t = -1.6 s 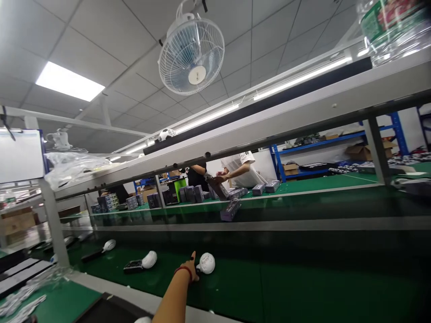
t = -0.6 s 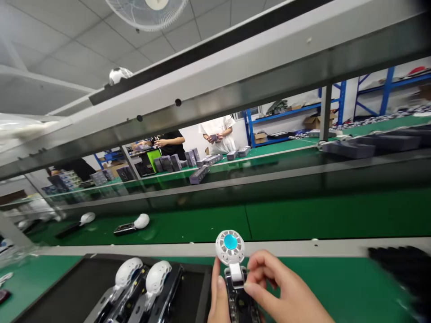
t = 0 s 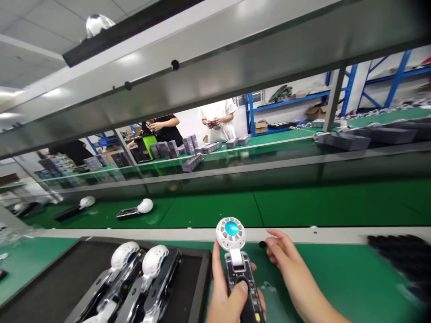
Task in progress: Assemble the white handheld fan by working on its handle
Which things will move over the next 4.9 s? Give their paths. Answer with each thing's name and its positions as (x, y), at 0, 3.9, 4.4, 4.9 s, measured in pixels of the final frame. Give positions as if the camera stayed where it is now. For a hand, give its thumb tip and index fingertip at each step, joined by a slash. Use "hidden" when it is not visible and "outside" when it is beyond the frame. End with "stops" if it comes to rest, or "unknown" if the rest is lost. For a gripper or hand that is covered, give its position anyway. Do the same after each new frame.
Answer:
small round black sticker: (263, 244) (255, 273) (251, 273) (250, 277)
right hand: (269, 236)/(267, 231) (266, 279)/(249, 259) (262, 278)/(253, 267) (262, 277)/(264, 280)

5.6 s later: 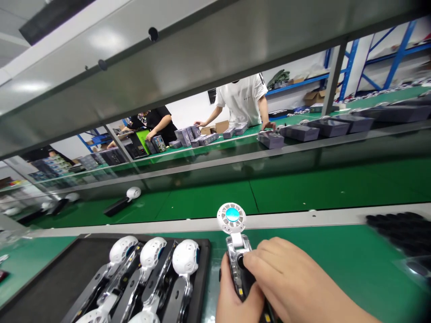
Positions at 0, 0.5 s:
left hand: (262, 275)/(238, 251) (254, 267)/(231, 245)
right hand: (255, 266)/(252, 282) (262, 272)/(235, 269)

